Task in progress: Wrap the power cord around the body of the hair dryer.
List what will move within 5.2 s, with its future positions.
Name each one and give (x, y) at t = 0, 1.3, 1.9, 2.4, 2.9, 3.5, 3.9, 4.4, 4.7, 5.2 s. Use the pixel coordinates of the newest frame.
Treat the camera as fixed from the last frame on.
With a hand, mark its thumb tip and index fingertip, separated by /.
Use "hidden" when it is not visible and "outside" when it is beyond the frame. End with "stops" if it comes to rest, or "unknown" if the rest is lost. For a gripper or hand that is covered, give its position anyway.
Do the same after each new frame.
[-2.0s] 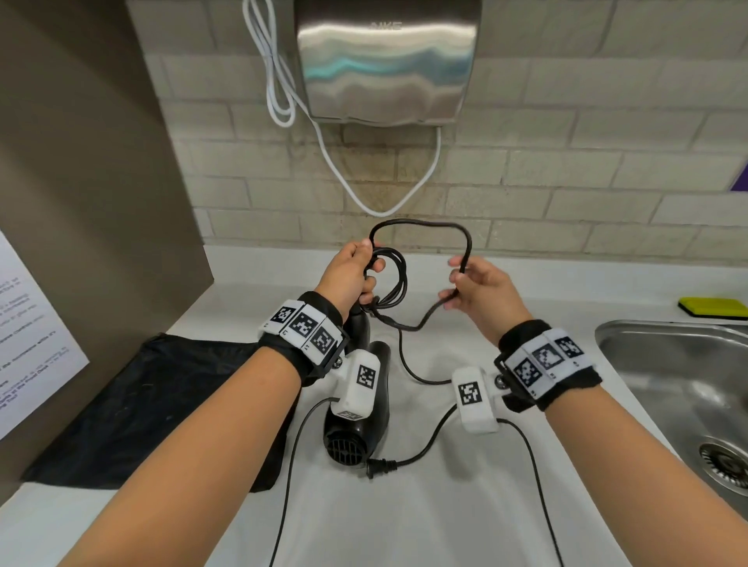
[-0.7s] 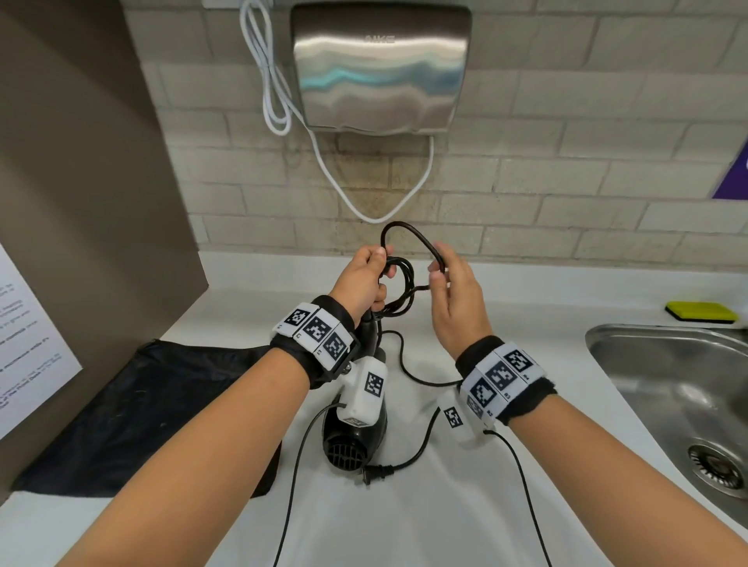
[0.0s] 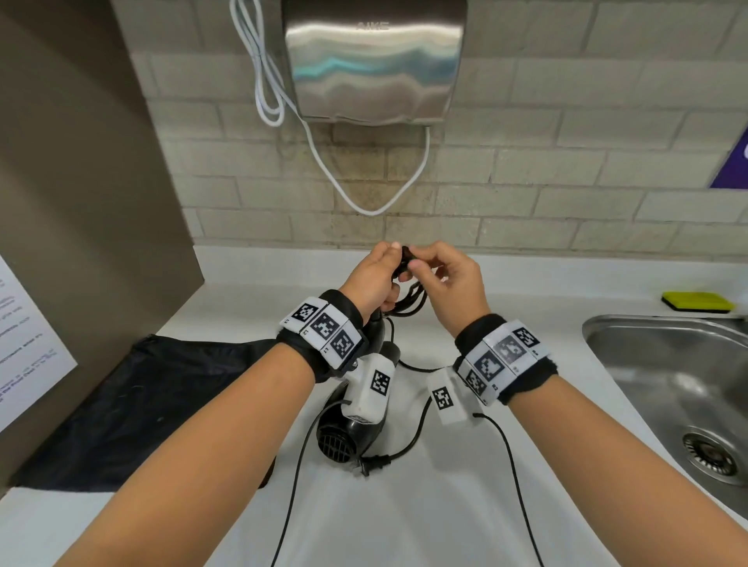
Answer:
black hair dryer with power cord: (360, 400) (358, 397) (354, 398) (343, 393) (332, 390) (331, 393) (333, 392) (342, 394) (341, 392) (337, 389)
left hand: (396, 242)/(409, 258) (403, 271)/(412, 263) (386, 260)/(386, 272) (361, 248)/(367, 258) (351, 242)/(354, 258) (361, 244)/(363, 261) (365, 247)/(367, 261) (395, 256)/(398, 265) (389, 254)/(394, 264) (383, 261)/(388, 275)
right hand: (409, 262)/(406, 258) (431, 250)/(427, 262) (409, 240)/(408, 245) (447, 308)/(442, 315) (405, 368)/(413, 368) (405, 403)/(410, 412) (419, 322)/(434, 344) (420, 276)/(406, 276) (393, 285)/(391, 277) (406, 280)/(377, 261)

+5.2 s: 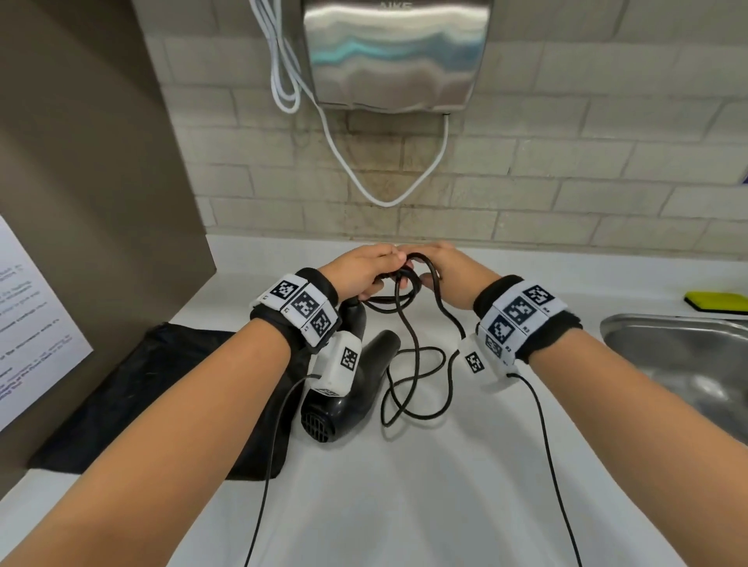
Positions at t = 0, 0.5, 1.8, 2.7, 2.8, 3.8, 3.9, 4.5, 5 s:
left hand: (400, 253)/(405, 268) (391, 243)/(399, 254) (389, 240)/(411, 240) (402, 245)/(425, 251) (398, 243)/(420, 248) (399, 242)/(416, 253) (392, 240)/(411, 251) (386, 233)/(396, 246) (394, 240)/(405, 251)
right hand: (423, 273)/(394, 254) (496, 302)/(493, 291) (459, 282)/(451, 285) (419, 299)/(405, 295) (436, 285)/(428, 294) (417, 304)/(410, 300) (439, 300)/(434, 301) (403, 291)/(399, 284) (405, 287)/(407, 277)

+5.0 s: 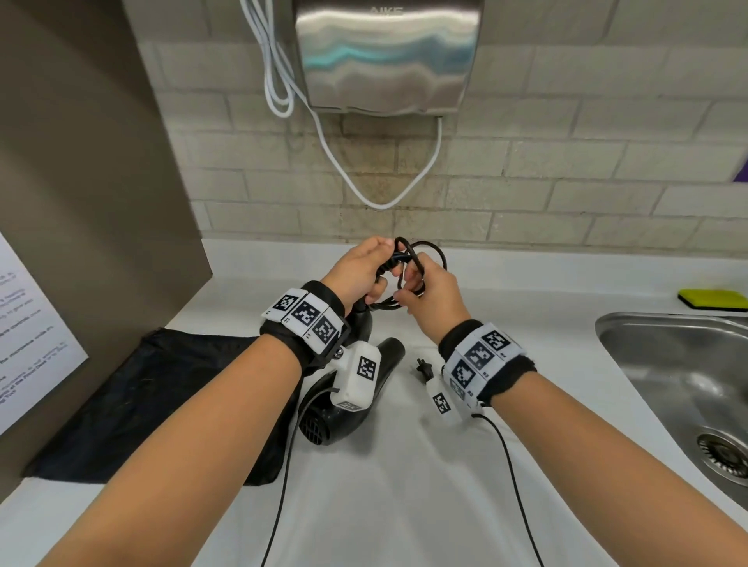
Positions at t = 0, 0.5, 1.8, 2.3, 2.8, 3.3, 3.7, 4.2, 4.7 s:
left hand: (388, 242)/(399, 254) (392, 240)/(403, 255) (411, 273)/(416, 274) (394, 258)/(396, 267) (414, 276)/(423, 272) (392, 249)/(409, 248) (373, 241)/(387, 240) (389, 246)/(402, 244) (384, 243)/(398, 245)
right hand: (400, 289)/(402, 279) (405, 284)/(416, 283) (411, 310)/(394, 292) (412, 284)/(423, 290) (424, 229)/(424, 239) (417, 273)/(407, 271) (449, 304)/(434, 326) (435, 406)/(444, 399) (417, 342)/(418, 357)

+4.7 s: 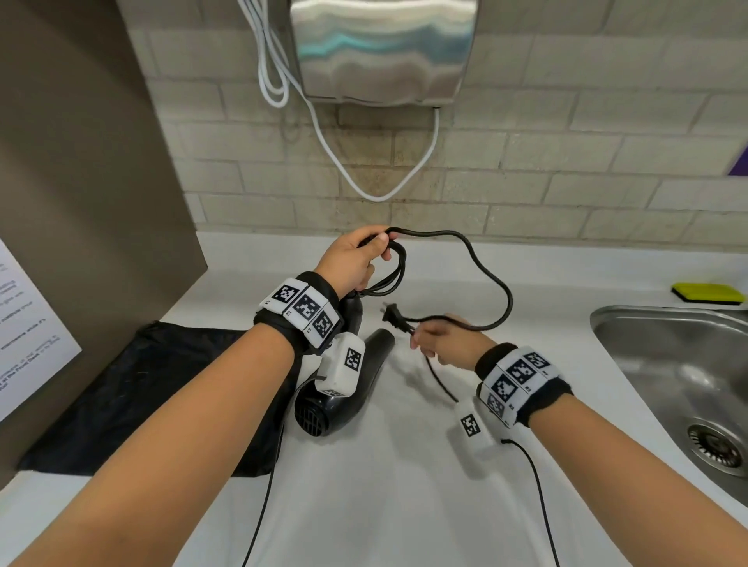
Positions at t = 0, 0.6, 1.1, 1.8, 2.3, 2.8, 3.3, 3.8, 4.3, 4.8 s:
left hand: (380, 236)/(394, 237) (390, 239)/(402, 239) (388, 242)/(397, 239) (390, 250)/(404, 252) (410, 255)/(425, 257) (376, 235)/(391, 238) (390, 242)/(410, 235) (394, 244)/(416, 243) stops
right hand: (413, 334)/(413, 349) (426, 271)/(408, 276) (400, 266)/(397, 259) (451, 229)/(432, 213) (427, 282)/(421, 280) (512, 337)/(513, 345) (423, 304)/(397, 266) (402, 319)/(390, 294) (461, 277)/(444, 277) (477, 323)/(470, 299)

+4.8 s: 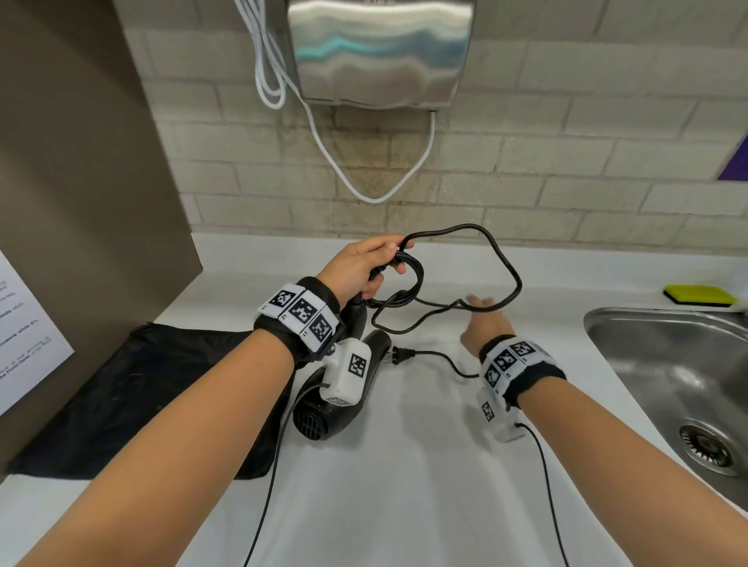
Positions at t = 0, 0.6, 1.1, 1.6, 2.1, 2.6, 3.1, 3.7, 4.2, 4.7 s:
left hand: (391, 245)/(412, 243) (392, 246)/(413, 240) (370, 234)/(388, 246) (379, 238)/(398, 246) (380, 239)/(393, 246) (388, 241)/(405, 249) (390, 236)/(410, 243) (398, 239)/(409, 254) (413, 259)/(414, 266) (414, 275)/(424, 280)
right hand: (472, 324)/(466, 301) (451, 287)/(436, 292) (474, 339)/(468, 332) (427, 305)/(420, 312) (455, 254)/(435, 248) (387, 288)/(393, 293) (399, 292)/(409, 293) (402, 273)/(416, 275) (403, 286)/(399, 262) (407, 315)/(396, 309)

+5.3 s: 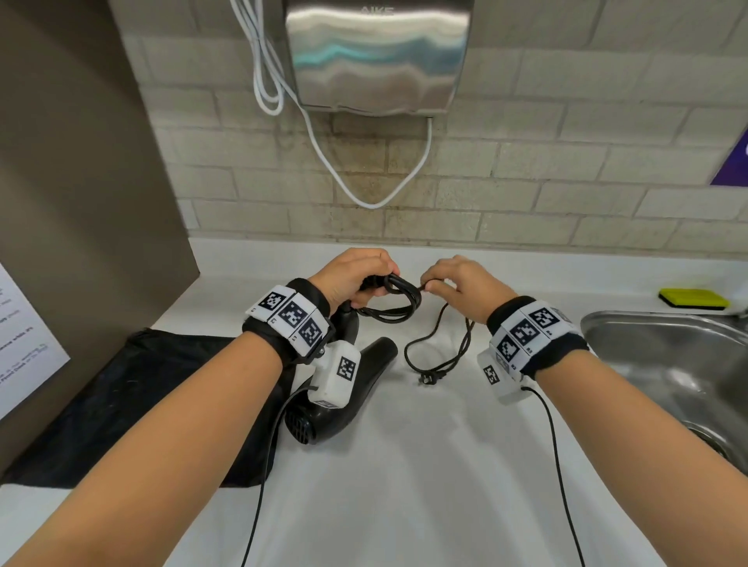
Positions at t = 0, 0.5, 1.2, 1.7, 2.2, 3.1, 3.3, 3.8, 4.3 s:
left hand: (390, 270)/(399, 280) (404, 283)/(420, 283) (381, 248)/(394, 250) (378, 245)/(384, 244) (384, 248)/(389, 248) (399, 254)/(405, 257) (407, 262)/(417, 264) (393, 250)/(404, 243) (401, 257)/(414, 240)
right hand: (426, 281)/(419, 282) (424, 230)/(423, 232) (417, 271)/(418, 284) (465, 273)/(445, 283) (460, 402)/(451, 389) (421, 289)/(429, 307) (409, 280)/(425, 275) (418, 288)/(407, 270) (445, 266)/(437, 267)

